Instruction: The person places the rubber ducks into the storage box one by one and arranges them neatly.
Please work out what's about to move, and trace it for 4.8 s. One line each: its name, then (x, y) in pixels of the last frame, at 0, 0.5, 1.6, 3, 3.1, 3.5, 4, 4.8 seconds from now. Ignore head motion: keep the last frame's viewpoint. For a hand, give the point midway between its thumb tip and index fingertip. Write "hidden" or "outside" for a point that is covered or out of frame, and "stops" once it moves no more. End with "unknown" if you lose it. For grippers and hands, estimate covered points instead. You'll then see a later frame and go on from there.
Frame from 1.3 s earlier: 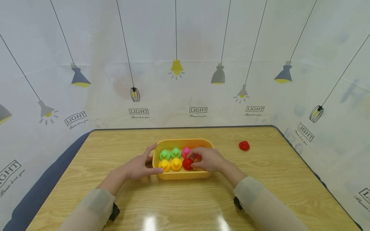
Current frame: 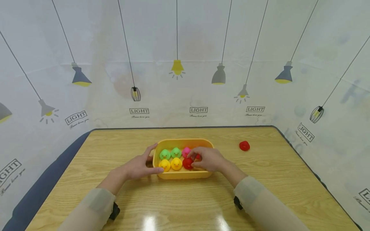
red rubber duck: (245, 146) (245, 146) (245, 146) (244, 145) (244, 145) (244, 145) (243, 149) (234, 154)
right hand: (191, 160) (191, 160) (223, 154) (243, 144) (242, 143) (241, 143) (241, 147) (233, 153)

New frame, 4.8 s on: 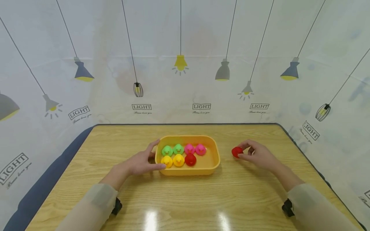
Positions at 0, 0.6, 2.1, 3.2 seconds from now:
red rubber duck: (237, 152) (220, 146) (202, 161) (202, 160)
right hand: (236, 150) (220, 146) (203, 159) (204, 157)

